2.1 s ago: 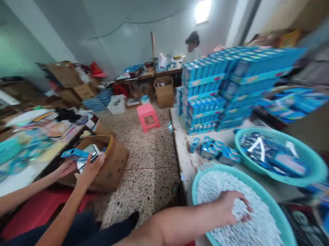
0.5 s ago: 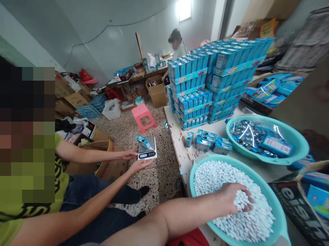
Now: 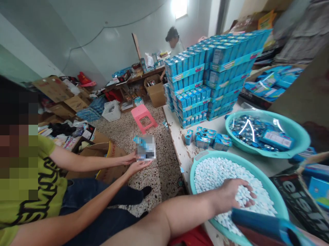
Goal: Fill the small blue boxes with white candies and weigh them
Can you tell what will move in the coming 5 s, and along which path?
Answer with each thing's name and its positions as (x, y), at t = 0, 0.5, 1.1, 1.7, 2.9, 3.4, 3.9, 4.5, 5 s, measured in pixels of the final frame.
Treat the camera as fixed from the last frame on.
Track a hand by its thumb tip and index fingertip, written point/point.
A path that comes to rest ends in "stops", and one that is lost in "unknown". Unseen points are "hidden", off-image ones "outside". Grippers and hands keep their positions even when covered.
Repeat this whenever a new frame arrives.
small blue candy box: hidden outside (254, 198) (244, 192) (248, 198) (286, 230) (284, 232) (244, 195) (243, 193)

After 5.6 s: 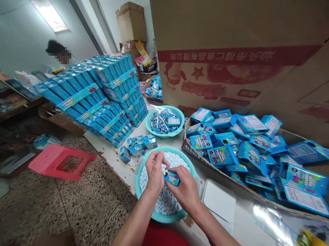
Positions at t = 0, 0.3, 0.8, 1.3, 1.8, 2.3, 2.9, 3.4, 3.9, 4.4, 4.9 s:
small blue candy box: (172, 178) (171, 175) (171, 173) (183, 174) (190, 182) (231, 200) stops
small blue candy box: (250, 156) (250, 156) (250, 156) (250, 156) (250, 156) (250, 156) (251, 156) (265, 152) (215, 182) (181, 177) (184, 173)
left hand: (162, 150)/(161, 157) (162, 149)/(161, 156) (163, 150)/(164, 159) (163, 150)/(161, 159) (166, 153)/(166, 160) (177, 175)/(172, 162) (170, 166)/(169, 161) (168, 160)/(166, 157) (165, 156)/(167, 158) (170, 155)/(170, 160) (173, 151)/(173, 157)
right hand: (168, 178)/(169, 170) (168, 177)/(169, 169) (167, 176)/(168, 168) (178, 179)/(180, 169) (186, 187)/(190, 176) (226, 201)/(232, 194) (243, 163)/(241, 145) (267, 160)/(287, 151) (217, 182)/(220, 174) (175, 181)/(177, 173) (178, 178)/(179, 168)

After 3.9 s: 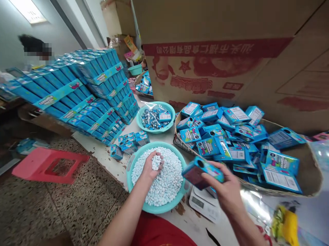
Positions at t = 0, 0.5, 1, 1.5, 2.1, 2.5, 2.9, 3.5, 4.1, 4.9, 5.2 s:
small blue candy box: (202, 173) (172, 171) (174, 167) (171, 168) (170, 169) (182, 170) (199, 170) (181, 174) (164, 170) (164, 170) (164, 173)
left hand: (157, 152)/(158, 154) (159, 150)/(160, 155) (162, 146)/(162, 152) (160, 147)/(161, 151) (160, 148)/(163, 151) (157, 150)/(160, 154) (173, 160)/(172, 157) (157, 151)/(156, 157) (152, 147)/(151, 154) (155, 148)/(154, 149) (158, 148)/(156, 152)
right hand: (203, 173)/(207, 165) (166, 175)/(168, 167) (168, 172)/(169, 163) (167, 172)/(166, 163) (165, 172)/(166, 163) (176, 174)/(179, 164) (195, 174)/(200, 164) (177, 176)/(180, 168) (161, 174)/(162, 165) stops

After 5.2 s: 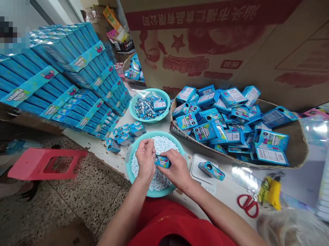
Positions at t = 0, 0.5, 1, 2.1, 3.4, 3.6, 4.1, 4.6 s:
small blue candy box: (162, 161) (175, 164) (257, 194) (254, 192) (251, 192) (249, 190) stops
left hand: (154, 138)/(152, 143) (145, 143)/(144, 146) (187, 167)/(187, 168) (190, 156)/(186, 154) (192, 157)/(194, 156) (168, 154)/(167, 150) (161, 156)/(160, 153) (158, 156)/(159, 154)
right hand: (160, 165)/(160, 156) (171, 172)/(175, 160) (255, 191)/(261, 186) (251, 189)/(256, 185) (249, 190)/(253, 185) (249, 189)/(252, 184) (247, 187)/(251, 183) (245, 186)/(249, 183)

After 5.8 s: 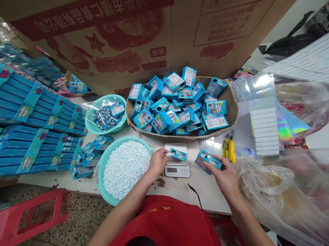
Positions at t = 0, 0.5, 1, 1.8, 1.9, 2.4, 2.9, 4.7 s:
small blue candy box: (208, 162) (208, 162) (208, 162) (208, 163) (208, 163) (206, 161) (207, 163) (179, 157)
left hand: (165, 157)/(169, 153) (173, 155)/(179, 153) (148, 156)/(150, 155) (142, 158)/(142, 156) (137, 160)/(136, 158) (133, 160)/(134, 158) (170, 154)/(174, 151) unknown
right hand: (205, 161)/(210, 155) (205, 162)/(210, 156) (206, 161)/(210, 156) (204, 163)/(209, 157) (205, 163)/(210, 157) (202, 161)/(208, 155) (204, 163)/(209, 157) (179, 162)/(185, 149)

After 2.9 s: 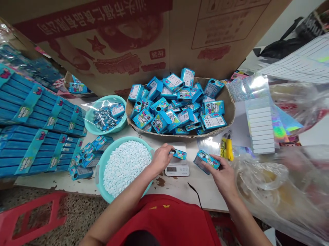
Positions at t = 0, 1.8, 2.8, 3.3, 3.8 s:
small blue candy box: (179, 154) hidden (89, 175) stops
small blue candy box: (207, 162) (178, 156) (178, 156) (179, 156) (137, 169)
right hand: (204, 161)/(208, 156) (179, 161)/(185, 149) (191, 159)/(192, 154) (178, 159)/(182, 153) (136, 173)/(137, 164)

